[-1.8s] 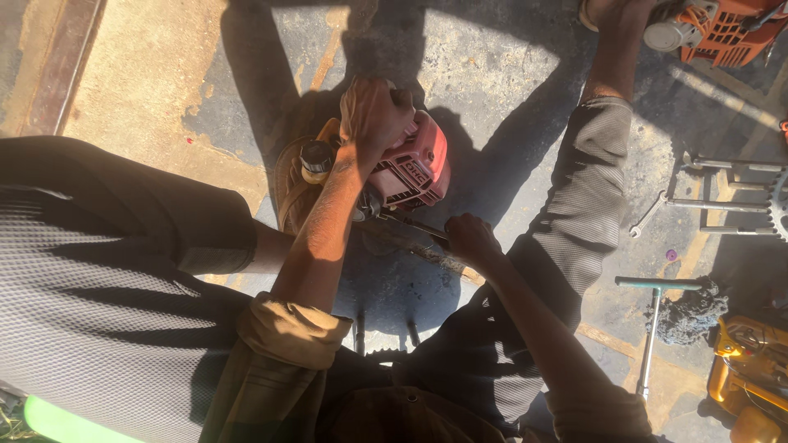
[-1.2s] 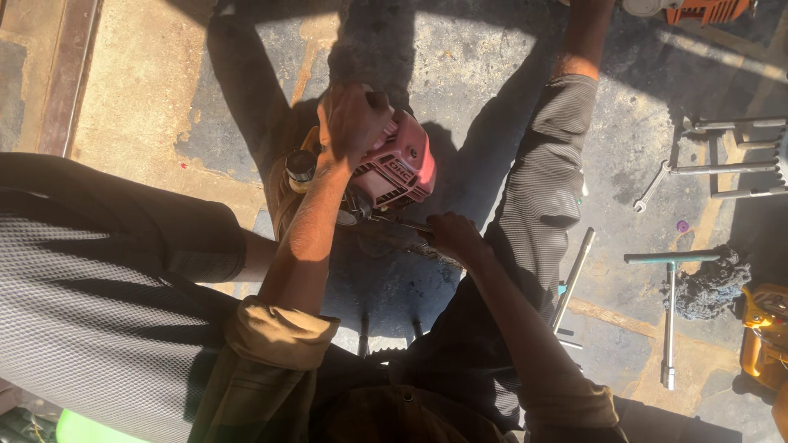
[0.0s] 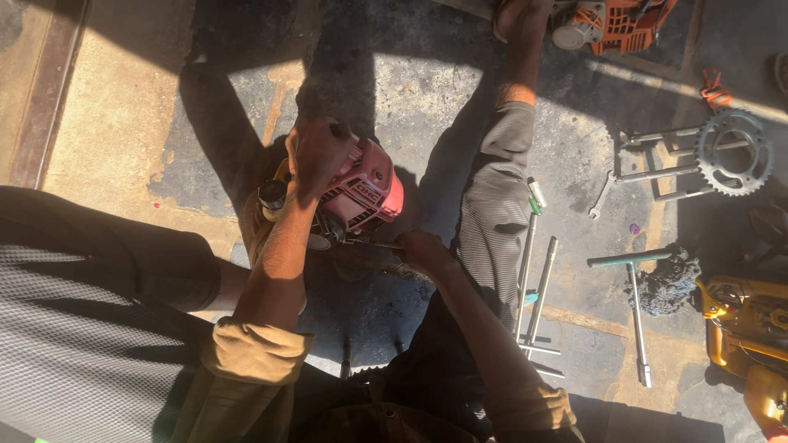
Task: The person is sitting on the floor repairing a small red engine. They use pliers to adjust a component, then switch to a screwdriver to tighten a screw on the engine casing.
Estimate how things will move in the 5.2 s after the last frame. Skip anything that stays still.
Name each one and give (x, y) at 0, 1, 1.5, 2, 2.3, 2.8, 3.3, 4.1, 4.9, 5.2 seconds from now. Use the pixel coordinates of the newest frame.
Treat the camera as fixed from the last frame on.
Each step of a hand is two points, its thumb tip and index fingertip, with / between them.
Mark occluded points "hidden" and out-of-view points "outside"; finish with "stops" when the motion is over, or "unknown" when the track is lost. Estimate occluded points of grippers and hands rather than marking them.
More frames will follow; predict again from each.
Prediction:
metal pliers: (384, 245) (380, 251) (381, 251) (381, 251) (381, 251) (381, 246) (380, 241) (377, 239) (375, 241) (385, 261)
left hand: (343, 128)/(341, 140) (340, 136)/(337, 141) (336, 133)/(322, 125) (337, 132)/(324, 137) (338, 130)/(326, 135) (334, 130)/(328, 136) (327, 126)/(324, 133) (327, 124)/(327, 131) stops
right hand: (398, 252)/(397, 251) (389, 256)/(391, 254) (389, 256)/(391, 256) (392, 256)/(392, 257) (393, 255)/(397, 238) (383, 251)/(401, 247) (398, 250)/(408, 242) (388, 253)/(410, 246) (388, 250)/(391, 234) (402, 267)/(406, 264)

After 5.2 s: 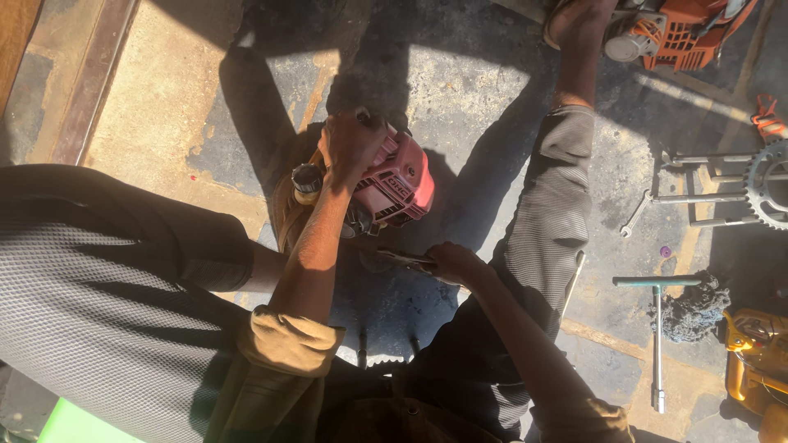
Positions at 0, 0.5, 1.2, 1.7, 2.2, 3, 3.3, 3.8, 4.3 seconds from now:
small red engine: (376, 180) (373, 187) (374, 196) (374, 196) (401, 167) (397, 159) (393, 160) (398, 156) (396, 136)
metal pliers: (414, 258) (439, 220) hidden hidden (436, 252) stops
left hand: (374, 115)/(375, 127) (372, 124)/(372, 132) (379, 137)/(373, 142) (377, 136)/(368, 144) (385, 124)/(375, 116) (364, 118)/(360, 121) (366, 112)/(363, 124) (414, 118)/(378, 95) (404, 88)/(390, 91)
right hand: (428, 266)/(431, 264) (447, 242)/(443, 219) (419, 210)/(426, 214) (429, 182)/(401, 189) (447, 165)/(455, 169) (437, 174)/(449, 156) (434, 178)/(446, 160) (437, 176)/(448, 157) (432, 188)/(441, 167)

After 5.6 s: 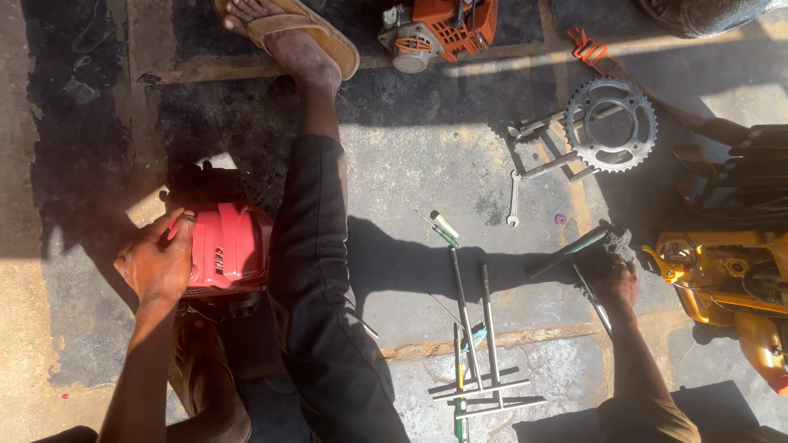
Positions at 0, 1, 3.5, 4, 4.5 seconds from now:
small red engine: (218, 252) (218, 248) hidden (191, 241) (196, 255)
dirty blue-grey rag: (606, 251) (416, 415) stops
pair of steel T-wrenches: (478, 330) (479, 331) outside outside outside
teal-handled T socket wrench: (589, 285) (589, 285) (589, 285) (589, 285) (579, 302)
right hand: (578, 265)/(602, 255) (462, 366)/(486, 345) outside outside (604, 368)/(615, 340)

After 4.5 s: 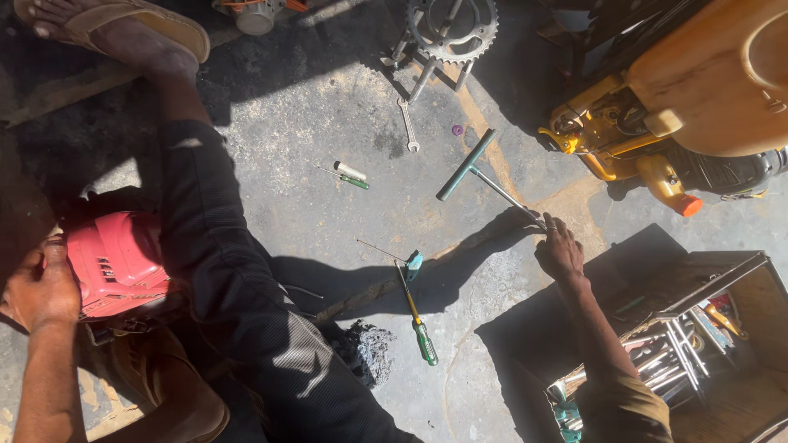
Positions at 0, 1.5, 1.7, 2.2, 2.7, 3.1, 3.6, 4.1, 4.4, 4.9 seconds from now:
small red engine: (113, 271) (136, 257) (145, 256) (133, 248) stops
teal-handled T socket wrench: (500, 191) (691, 355) (691, 355) (691, 355) hidden hidden hidden hidden hidden hidden
light-blue T-handle hex key: (408, 262) (408, 262) (408, 262) (408, 262) (408, 262) (398, 244) (351, 249) (323, 310) (335, 320) (334, 324)
green and yellow screwdriver: (417, 320) (417, 320) (417, 320) (417, 320) (399, 298) (389, 313) stops
left hand: outside (89, 223)/(87, 226) (87, 230)/(80, 229) (81, 220)/(74, 222) (79, 218)/(75, 217) (79, 224)/(78, 221) (87, 225)/(84, 224) (85, 228)/(80, 229) stops
right hand: (544, 244)/(547, 216) (620, 384)/(617, 388) (618, 388)/(624, 391) (466, 312)/(469, 298) (413, 317)/(421, 309) (406, 261)/(412, 245) (388, 261)/(378, 251) (376, 304)/(358, 301) (392, 323)/(387, 322) (399, 340)/(377, 327)

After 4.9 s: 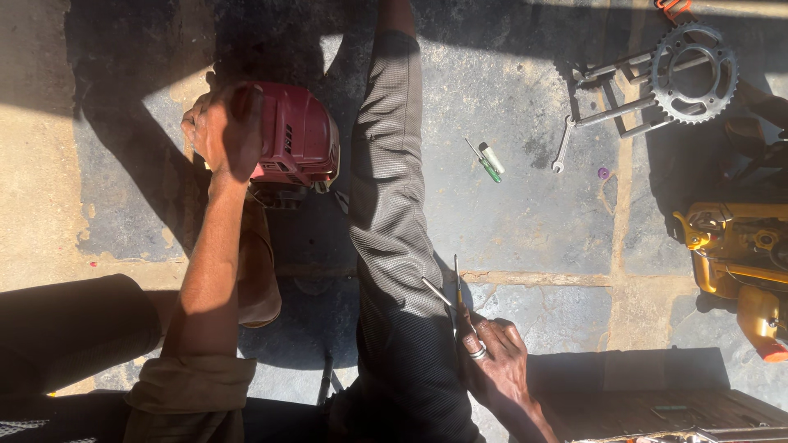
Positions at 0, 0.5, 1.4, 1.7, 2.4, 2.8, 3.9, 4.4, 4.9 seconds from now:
light-blue T-handle hex key: (452, 306) (452, 309) (489, 393) (498, 393) (482, 404) (473, 370) (570, 350) outside outside
right hand: (470, 347)/(461, 326) (470, 340)/(473, 337) (498, 403)/(489, 387) (501, 406)/(493, 394) (489, 405)/(491, 390) (491, 380)/(476, 367) (575, 372)/(579, 361) outside outside

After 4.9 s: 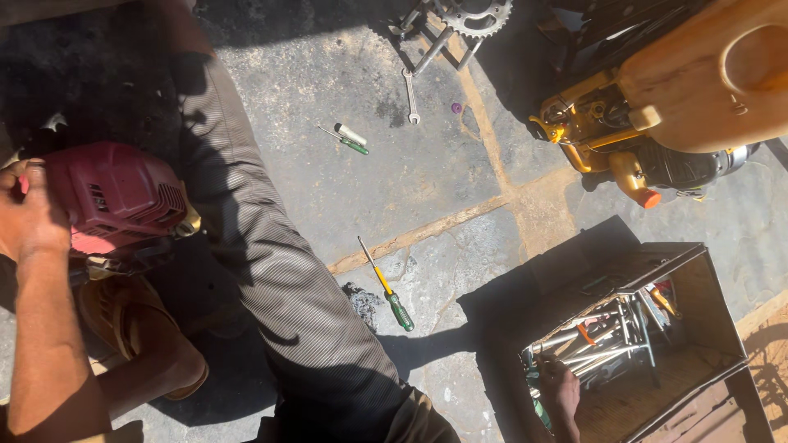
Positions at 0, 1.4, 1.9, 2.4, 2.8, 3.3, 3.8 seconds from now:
green and yellow screwdriver: (388, 290) (514, 310) (587, 336) hidden hidden hidden hidden
small green screwdriver and white tube: (350, 138) (350, 138) (350, 138) (350, 138) (350, 138) (334, 123) (352, 113)
right hand: (535, 359)/(537, 352) (486, 313)/(503, 301) (576, 323)/(582, 312) (578, 311)/(592, 296) (567, 259)/(571, 248) (359, 163)/(355, 127) (363, 136)/(367, 123)

